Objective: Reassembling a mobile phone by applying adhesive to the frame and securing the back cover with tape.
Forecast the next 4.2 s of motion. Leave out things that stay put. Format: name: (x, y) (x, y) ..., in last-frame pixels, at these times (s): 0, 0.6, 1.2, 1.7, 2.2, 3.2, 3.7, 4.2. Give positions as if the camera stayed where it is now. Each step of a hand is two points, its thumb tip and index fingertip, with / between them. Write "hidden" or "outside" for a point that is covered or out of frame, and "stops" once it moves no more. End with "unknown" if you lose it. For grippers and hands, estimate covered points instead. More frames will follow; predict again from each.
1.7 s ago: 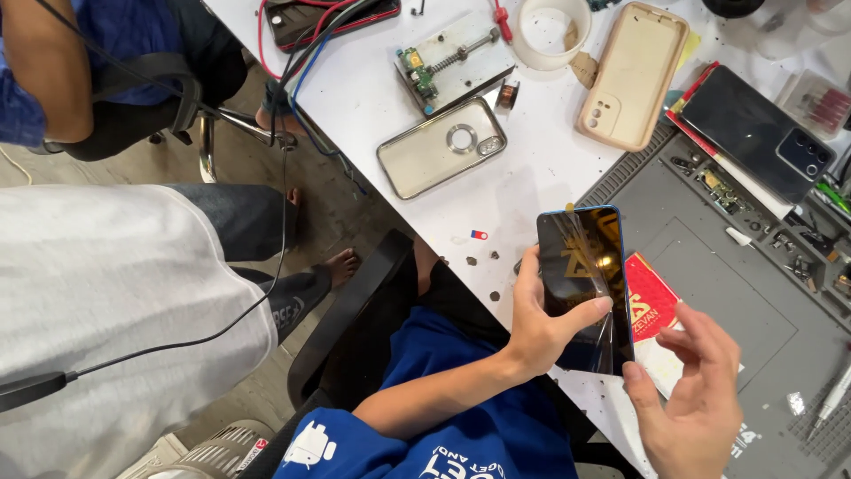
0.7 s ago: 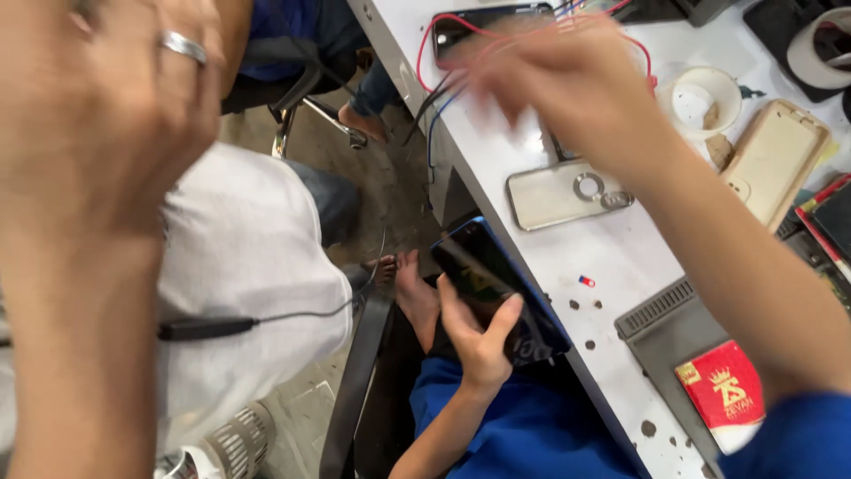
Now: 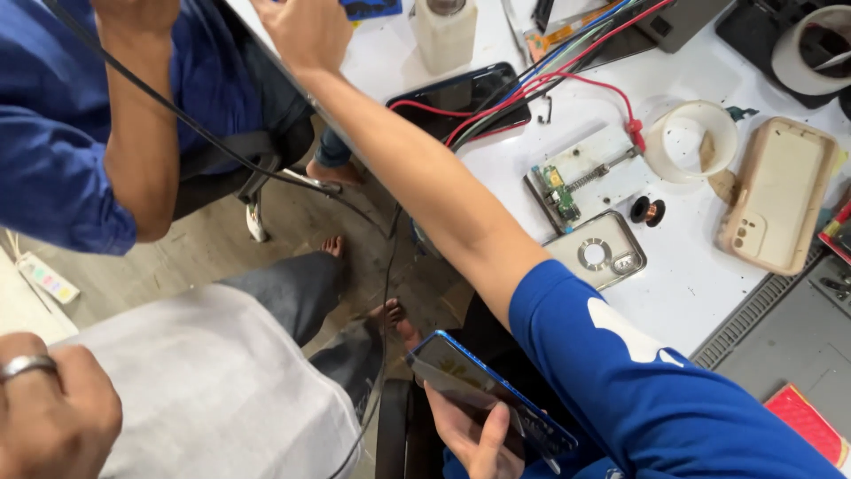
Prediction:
blue smartphone with clear film: (492, 395) (514, 440) (665, 462) (673, 435) (611, 372) (663, 449) outside outside
blue tape dispenser: (370, 7) (280, 99) (799, 343) (726, 326) (752, 341) (784, 379) stops
left hand: (497, 400)/(436, 344) (546, 471)/(470, 391) outside/(623, 402) (697, 457)/(614, 373) (632, 390)/(555, 343) (673, 468)/(654, 414) outside/(713, 467) outside/(689, 465)
right hand: outside/(282, 34) (296, 46)/(300, 48) outside (796, 422)/(749, 387) (785, 420)/(759, 423) outside outside outside

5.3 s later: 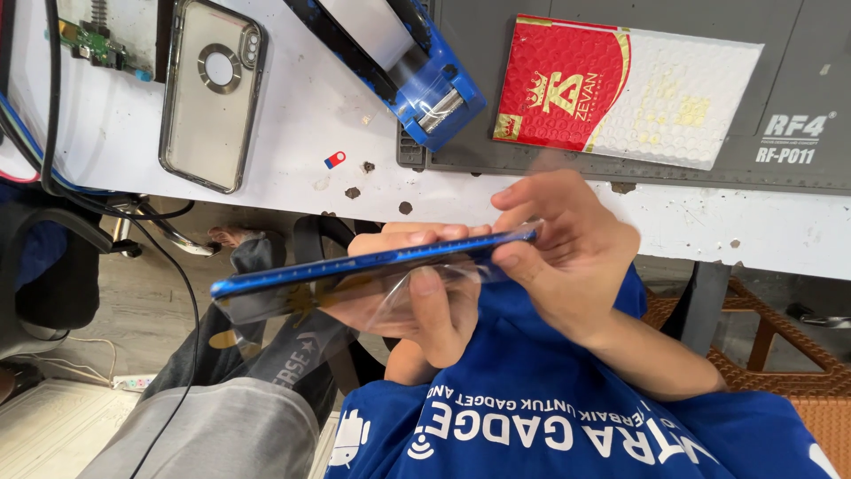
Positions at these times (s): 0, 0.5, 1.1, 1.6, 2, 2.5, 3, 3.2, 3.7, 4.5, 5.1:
blue smartphone with clear film: (375, 270) (368, 274) (382, 278) (381, 292) (384, 293) (382, 302) (378, 283) (375, 287) (402, 274) (310, 245) (297, 214)
blue tape dispenser: (396, 56) (396, 56) (396, 56) (396, 56) (396, 56) (396, 56) (396, 56) (396, 56) (396, 56) (369, 46) (375, 53)
left hand: (434, 265)/(362, 263) (428, 280)/(311, 266) (410, 309)/(397, 266) (411, 301)/(409, 275) (431, 305)/(406, 276) (390, 299)/(411, 296) (397, 319)/(407, 280) (408, 343)/(408, 289) (437, 294)/(418, 266) (348, 237)/(316, 213) (327, 221)/(333, 191)
right hand: (502, 251)/(542, 178) (515, 286)/(532, 213) (535, 309)/(525, 286) (532, 315)/(521, 294) (531, 330)/(519, 300) (516, 313)/(515, 319) (499, 306)/(500, 313) (495, 317)/(491, 298) (524, 287)/(492, 283) (433, 64)/(433, 90) (465, 131)/(465, 129)

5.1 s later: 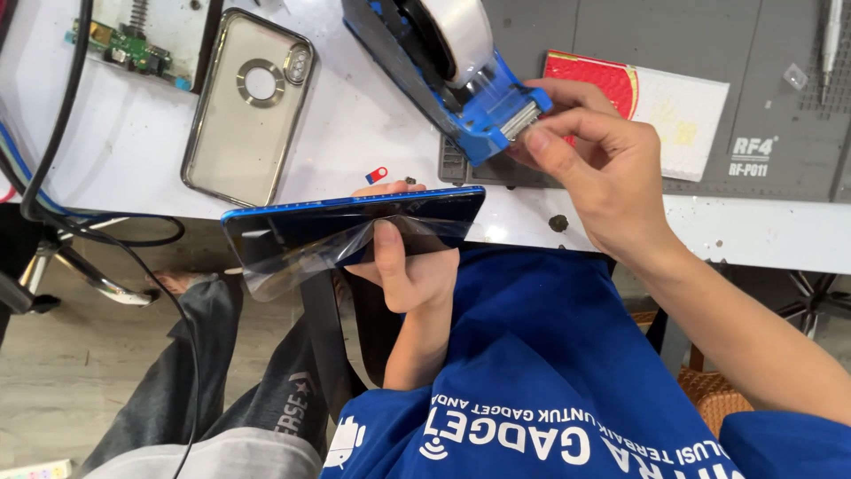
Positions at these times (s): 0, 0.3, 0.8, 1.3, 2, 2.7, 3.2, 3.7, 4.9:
blue smartphone with clear film: (354, 224) (361, 238) (446, 260) (514, 206) (597, 241) (589, 240) (584, 251) (560, 236) (567, 282)
left hand: (389, 229)/(387, 201) (393, 244)/(390, 219) (473, 262)/(436, 248) (539, 242)/(414, 176) (599, 260)/(537, 240) (598, 258)/(532, 264) (581, 271)/(514, 269) (565, 247)/(515, 226) (599, 297)/(526, 245)
right hand: (529, 140)/(522, 139) (529, 136)/(538, 141) (540, 278)/(582, 162) (571, 229)/(630, 142) (672, 242)/(650, 246) (648, 235)/(618, 232) (638, 232)/(627, 187) (709, 216)/(674, 171) (585, 268)/(548, 212)

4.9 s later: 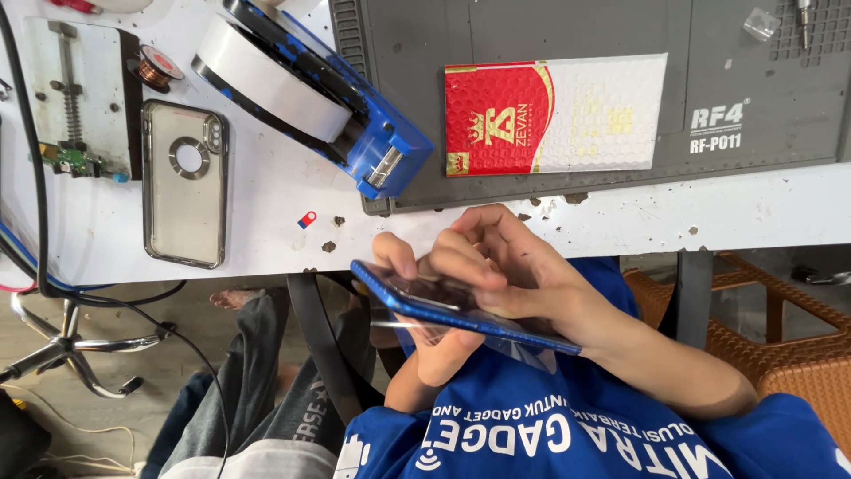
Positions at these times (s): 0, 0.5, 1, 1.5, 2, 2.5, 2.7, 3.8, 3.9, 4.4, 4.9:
blue smartphone with clear film: (463, 310) (334, 319) (328, 287) (334, 283) (333, 298) (460, 252) (498, 247) (570, 239) (572, 233) (565, 235) (561, 232)
left hand: (480, 329)/(417, 278) (314, 330)/(294, 289) (317, 292)/(278, 270) (315, 286)/(282, 255) (317, 299)/(275, 276) (426, 284)/(390, 241) (423, 283)/(382, 238) (505, 280)/(481, 266) (511, 283)/(483, 266) (515, 281)/(483, 273) (518, 291)/(485, 266)
right hand: (481, 293)/(457, 233) (442, 154)/(481, 138) (393, 136)/(399, 153) (415, 174)/(423, 183) (455, 160)/(447, 153) (505, 267)/(570, 164) (545, 255)/(633, 143) (568, 311)/(572, 298) (548, 293)/(553, 283) (541, 278)/(542, 274) (510, 296)/(653, 143)

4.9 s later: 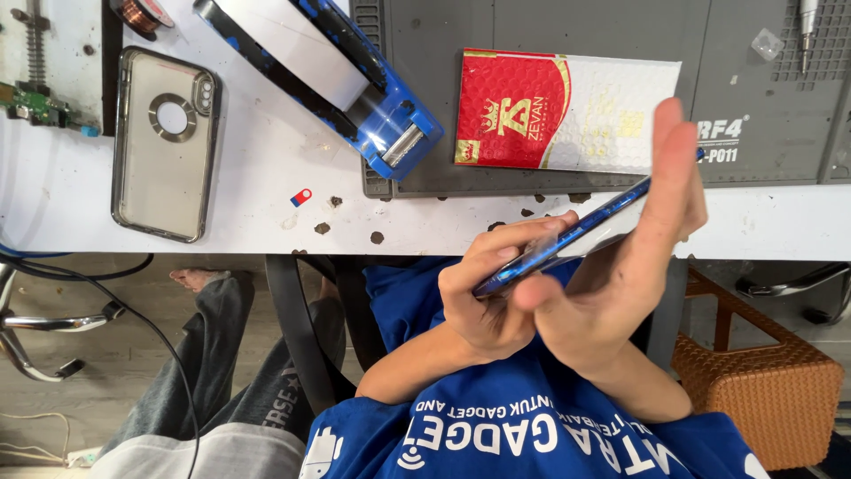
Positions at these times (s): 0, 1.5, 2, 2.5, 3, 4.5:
blue smartphone with clear film: (588, 226) (557, 330) (568, 352) (564, 349) (581, 323) (610, 238)
left hand: (532, 285)/(503, 257) (524, 328)/(522, 305) (527, 327)/(544, 350) (522, 327)/(532, 347) (528, 318)/(540, 327) (525, 242)/(516, 239)
right hand: (534, 288)/(691, 142) (539, 307)/(539, 309) (583, 381)/(566, 354) (572, 378)/(557, 320) (550, 353)/(542, 288) unknown

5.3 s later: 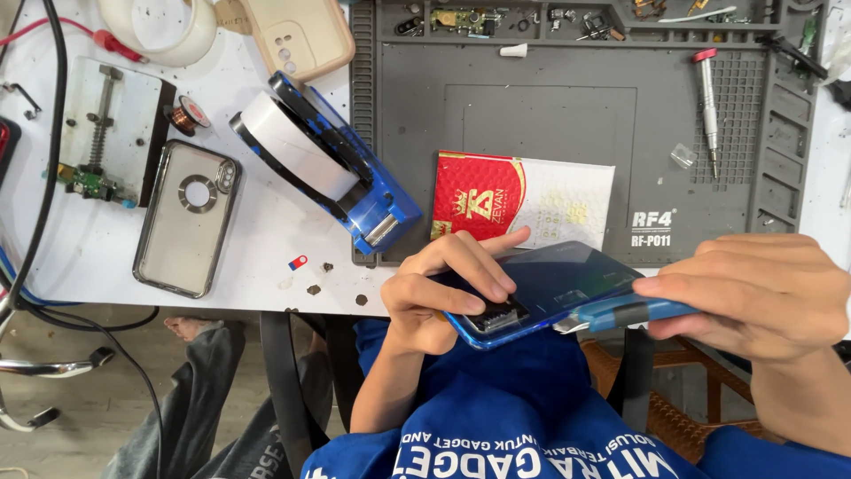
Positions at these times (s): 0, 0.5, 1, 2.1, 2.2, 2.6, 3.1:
blue smartphone with clear film: (545, 293) (535, 294) (538, 288) (528, 327) (545, 328) (554, 328) (553, 321)
blue utility knife: (628, 314) (594, 327) (599, 330) (618, 258) (651, 225) (716, 142) (715, 142)
left hand: (444, 337)/(478, 310) (471, 307)/(491, 319) (474, 312)/(490, 319) (494, 321)/(510, 330) (467, 345)/(498, 333) (489, 314)/(486, 301) (496, 307)/(490, 298)
right hand: (654, 334)/(642, 285) (607, 354)/(609, 298) (623, 357)/(615, 299) (554, 316)/(607, 293) (579, 284)/(630, 270) (652, 177)/(694, 165) (643, 178)/(707, 163)

